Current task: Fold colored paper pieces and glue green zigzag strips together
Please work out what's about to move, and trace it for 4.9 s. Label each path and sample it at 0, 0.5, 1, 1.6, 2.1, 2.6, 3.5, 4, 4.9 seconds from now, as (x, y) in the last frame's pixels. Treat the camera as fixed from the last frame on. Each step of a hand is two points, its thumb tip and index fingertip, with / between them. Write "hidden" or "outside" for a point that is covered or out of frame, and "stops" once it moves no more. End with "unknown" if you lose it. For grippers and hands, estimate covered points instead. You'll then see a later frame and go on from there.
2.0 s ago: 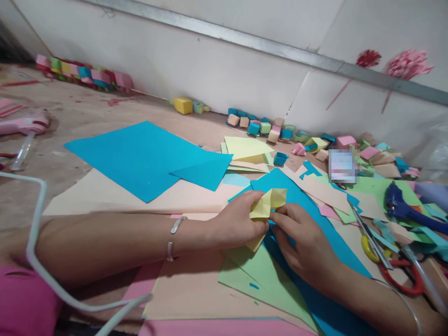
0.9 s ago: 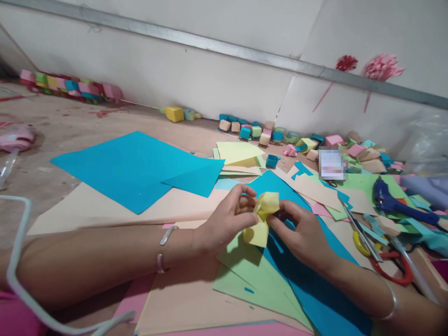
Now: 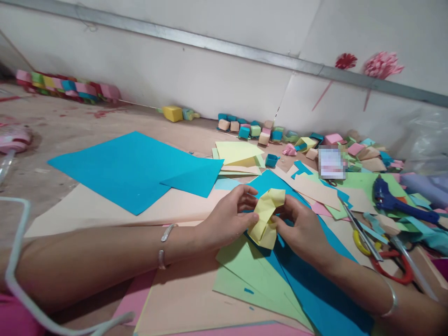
yellow origami paper box: (265, 218) (261, 216) (262, 220) (261, 222) (267, 228) (266, 236) (276, 237) (280, 242) (264, 244)
left hand: (263, 217)/(259, 200) (259, 208)/(254, 206) (261, 210)/(257, 211) (255, 207)/(258, 210) (257, 223)/(265, 212) (258, 222)/(264, 203) (275, 219)/(285, 223) (277, 220)/(282, 235) (258, 240)/(274, 238)
right hand: (273, 216)/(268, 207) (275, 214)/(275, 188) (276, 215)/(271, 208) (277, 216)/(273, 223) (277, 215)/(276, 191) (272, 221)/(268, 190) (285, 218)/(291, 185) (279, 223)/(275, 223) (274, 223)/(255, 219)

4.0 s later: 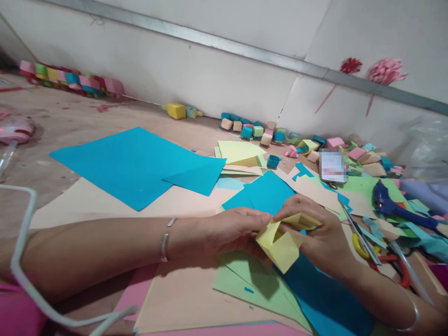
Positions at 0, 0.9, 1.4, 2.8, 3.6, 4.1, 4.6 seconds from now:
yellow origami paper box: (281, 243) (266, 244) (266, 241) (258, 215) (267, 212) (260, 207) (256, 207)
left hand: (280, 220)/(284, 236) (259, 240)/(275, 238) (269, 237)/(275, 239) (262, 220)/(266, 220) (272, 229)/(273, 211) (263, 225)/(270, 213) (259, 226)/(266, 215)
right hand: (281, 223)/(277, 224) (276, 224)/(258, 219) (271, 228)/(261, 217) (268, 234)/(268, 237) (269, 230)/(267, 238) (266, 232)/(269, 232) (269, 232)/(261, 228)

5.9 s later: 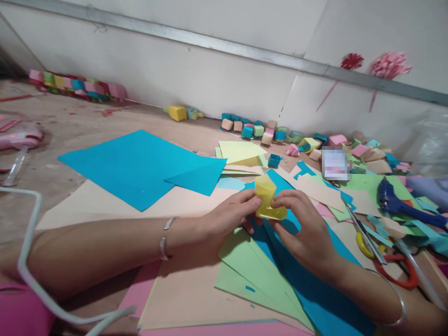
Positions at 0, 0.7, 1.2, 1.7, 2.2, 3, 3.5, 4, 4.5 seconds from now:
yellow origami paper box: (268, 201) (272, 200) (268, 208) (271, 209) (268, 211) (258, 210) (256, 206) (258, 208) (264, 223)
left hand: (269, 196)/(270, 205) (266, 200)/(272, 199) (260, 189)/(270, 199) (271, 198)/(287, 200) (268, 201)/(280, 202) (258, 199)/(271, 201) (257, 196)/(270, 196) (256, 196)/(270, 199) (268, 208)/(274, 214)
right hand: (278, 217)/(274, 209) (277, 213)/(268, 202) (273, 221)/(265, 208) (274, 221)/(268, 212) (270, 221)/(264, 214) (261, 224)/(261, 220) (264, 222)/(261, 216) (264, 223)/(261, 213) (280, 214)/(283, 213)

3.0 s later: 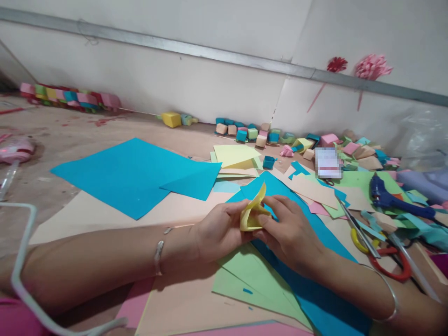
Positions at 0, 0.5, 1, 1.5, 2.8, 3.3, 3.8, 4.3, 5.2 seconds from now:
yellow origami paper box: (253, 213) (251, 209) (253, 211) (259, 225) (259, 229) (263, 239) (257, 244) stops
left hand: (253, 202)/(265, 202) (252, 198)/(264, 198) (251, 198)/(265, 201) (263, 210)/(269, 215) (262, 212)/(268, 222) (261, 230)/(258, 228) (247, 229)/(253, 230) (243, 232)/(256, 233) (250, 235)/(253, 237)
right hand: (257, 226)/(257, 222) (259, 224)/(256, 218) (260, 225)/(256, 215) (274, 215)/(277, 214) (271, 222)/(268, 226) (267, 223)/(271, 229) (273, 236)/(267, 237) (269, 224)/(262, 230) (268, 230)/(259, 231)

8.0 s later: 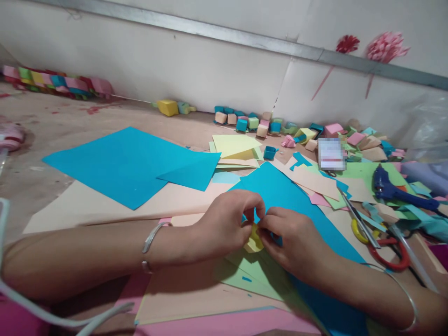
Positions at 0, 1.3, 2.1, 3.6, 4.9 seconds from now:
yellow origami paper box: (254, 239) (262, 231) (265, 228) (254, 204) (278, 165)
left hand: (244, 224)/(260, 221) (270, 213)/(276, 226) (265, 212)/(276, 230) (254, 189)/(260, 187) (262, 224)/(264, 201)
right hand: (262, 230)/(264, 240) (273, 226)/(275, 236) (275, 218)/(273, 230) (264, 217)/(258, 215) (287, 175)/(283, 173)

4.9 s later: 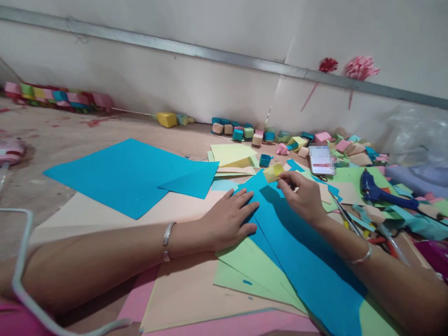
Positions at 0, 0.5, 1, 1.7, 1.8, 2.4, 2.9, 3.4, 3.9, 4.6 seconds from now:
yellow origami paper box: (274, 173) (279, 163) stops
pale yellow paper square: (232, 154) (232, 154) (232, 154) (232, 154) (232, 154) (224, 150) (221, 151) (206, 142) (211, 151) (211, 151)
peach paper square: hidden hidden hidden hidden hidden (238, 165) (238, 165) (238, 165) (237, 163) (265, 175)
left hand: (260, 229)/(262, 207) (259, 229)/(261, 207) (257, 231)/(253, 204) (253, 212)/(251, 193) (248, 196)/(244, 181) (226, 175)/(224, 167) (226, 175)/(220, 175) (227, 174)/(214, 147) (224, 172)/(224, 169) (236, 183)/(239, 181)
right hand: (282, 181)/(279, 180) (290, 159)/(285, 156) (261, 215)/(256, 197) (261, 215)/(257, 198) (261, 215)/(257, 198) (261, 215)/(256, 198) (260, 215)/(256, 198) (261, 215)/(256, 199) (261, 215)/(256, 198) (278, 193)/(280, 185)

